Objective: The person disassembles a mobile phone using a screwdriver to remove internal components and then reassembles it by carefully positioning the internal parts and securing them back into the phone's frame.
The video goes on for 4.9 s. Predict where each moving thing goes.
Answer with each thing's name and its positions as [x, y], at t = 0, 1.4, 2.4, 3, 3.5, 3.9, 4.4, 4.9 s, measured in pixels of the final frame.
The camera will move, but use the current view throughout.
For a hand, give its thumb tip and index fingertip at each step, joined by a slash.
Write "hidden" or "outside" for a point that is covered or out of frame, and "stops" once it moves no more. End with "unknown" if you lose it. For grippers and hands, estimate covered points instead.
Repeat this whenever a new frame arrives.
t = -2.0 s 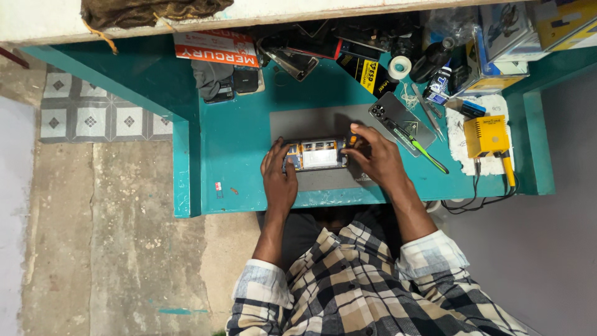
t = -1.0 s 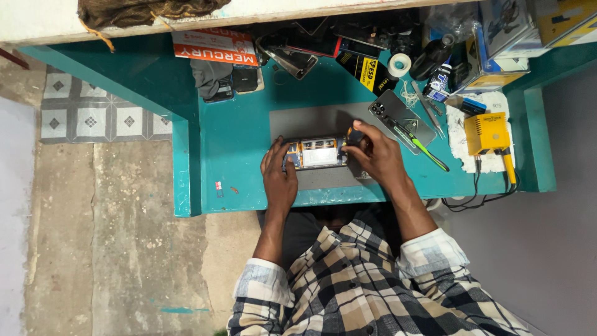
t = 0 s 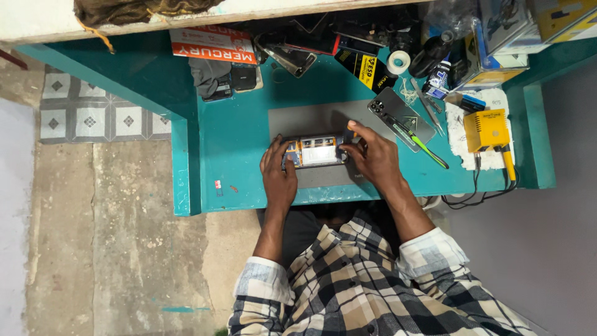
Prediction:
dark blue and orange screwdriver: [349, 136] [401, 125] [400, 125] [397, 126] [392, 129] [370, 150] [368, 154] [367, 156]
left hand: [288, 158]/[287, 142] [281, 120]/[284, 114] [287, 116]/[286, 113] [324, 166]/[321, 163] [328, 167]/[326, 159] stops
right hand: [341, 148]/[354, 122] [382, 130]/[427, 113] [385, 128]/[426, 111] [384, 130]/[424, 112] [373, 138]/[416, 117] [354, 161]/[389, 138] [354, 162]/[388, 143] [352, 164]/[387, 146]

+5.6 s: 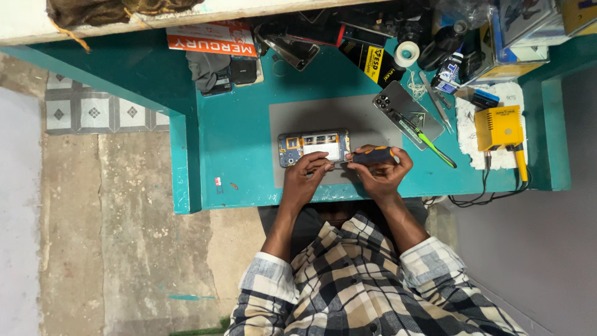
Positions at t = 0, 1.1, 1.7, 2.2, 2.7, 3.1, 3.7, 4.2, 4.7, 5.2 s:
dark blue and orange screwdriver: [368, 157] [366, 152] [371, 153] [369, 156] [369, 157] [368, 159] [365, 160] [369, 159] [381, 157] [378, 155]
left hand: [328, 167]/[327, 154] [331, 172]/[329, 160] [330, 170]/[328, 163] [328, 169]/[327, 160] [328, 169]/[327, 160] [328, 169]/[327, 159] [328, 169]/[328, 161] [333, 174]/[334, 165] [331, 177]/[344, 156] [333, 177]/[343, 152]
right hand: [352, 164]/[388, 149] [353, 162]/[388, 141] [357, 162]/[392, 142] [355, 163]/[392, 143] [355, 165]/[392, 147] [354, 166]/[389, 148] [352, 166]/[382, 149] [359, 167]/[391, 150] [369, 161]/[405, 149] [369, 158]/[401, 144]

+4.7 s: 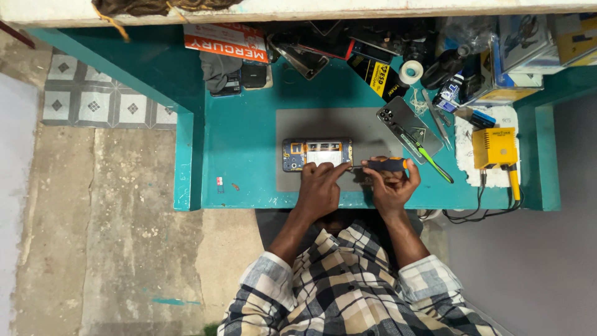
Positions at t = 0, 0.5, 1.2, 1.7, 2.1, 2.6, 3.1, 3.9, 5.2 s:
dark blue and orange screwdriver: [383, 165] [380, 163] [379, 165] [375, 161] [368, 163] [371, 159] [371, 158] [369, 161] [355, 153]
left hand: [333, 183]/[347, 163] [335, 183]/[347, 159] [337, 182]/[348, 154] [336, 181]/[347, 156] [335, 182]/[345, 153] [334, 183]/[344, 151] [334, 182]/[344, 150] [335, 181]/[346, 154] [433, 317]/[438, 314]
right hand: [371, 169]/[407, 159] [371, 167]/[404, 154] [368, 169]/[399, 159] [365, 168]/[393, 154] [361, 169]/[380, 155] [365, 165]/[388, 149] [364, 166]/[389, 150] [360, 170]/[385, 154] [350, 169]/[357, 146]

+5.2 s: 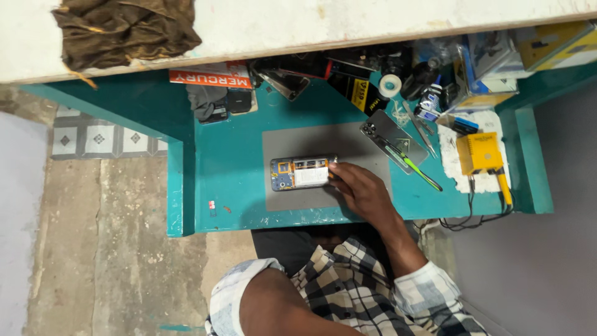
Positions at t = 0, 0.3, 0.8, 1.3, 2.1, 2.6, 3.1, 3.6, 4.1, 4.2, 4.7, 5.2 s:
dark blue and orange screwdriver: [333, 170] [333, 171] [337, 173] [338, 171] [343, 169] [361, 168] [379, 163] [384, 162] [383, 163] [379, 167] [373, 172] [371, 174]
left hand: [378, 335]/[382, 331] outside outside [318, 301]/[323, 297] [292, 185]/[288, 165] [319, 193]/[320, 176] [333, 184]/[333, 176] [324, 176]/[326, 171] [322, 180]/[324, 175] [327, 182]/[327, 177] stops
right hand: [331, 185]/[332, 164] [331, 185]/[335, 164] [334, 185]/[337, 162] [336, 185]/[343, 160] [343, 183]/[348, 154] [354, 179]/[374, 155] [367, 174]/[400, 151] [369, 172]/[408, 151] [369, 173]/[406, 151] [365, 176]/[402, 154] [361, 182]/[397, 159] [360, 183]/[395, 163]

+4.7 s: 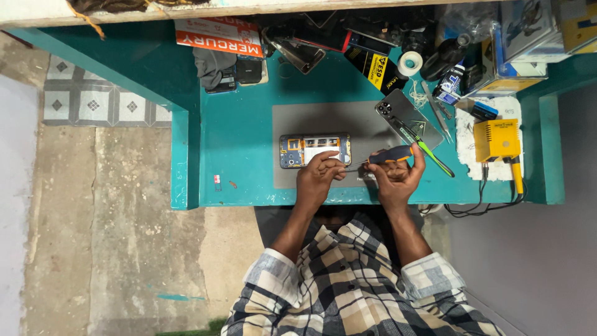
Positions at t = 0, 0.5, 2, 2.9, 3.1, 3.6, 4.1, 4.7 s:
dark blue and orange screwdriver: [387, 156] [385, 158] [386, 160] [380, 162] [379, 162] [377, 162] stops
right hand: [373, 166]/[414, 144] [372, 167]/[411, 147] [372, 169]/[409, 152] [372, 168]/[406, 157] [371, 167]/[403, 157] [369, 168]/[398, 159] [367, 168]/[394, 159] [364, 167]/[390, 157]

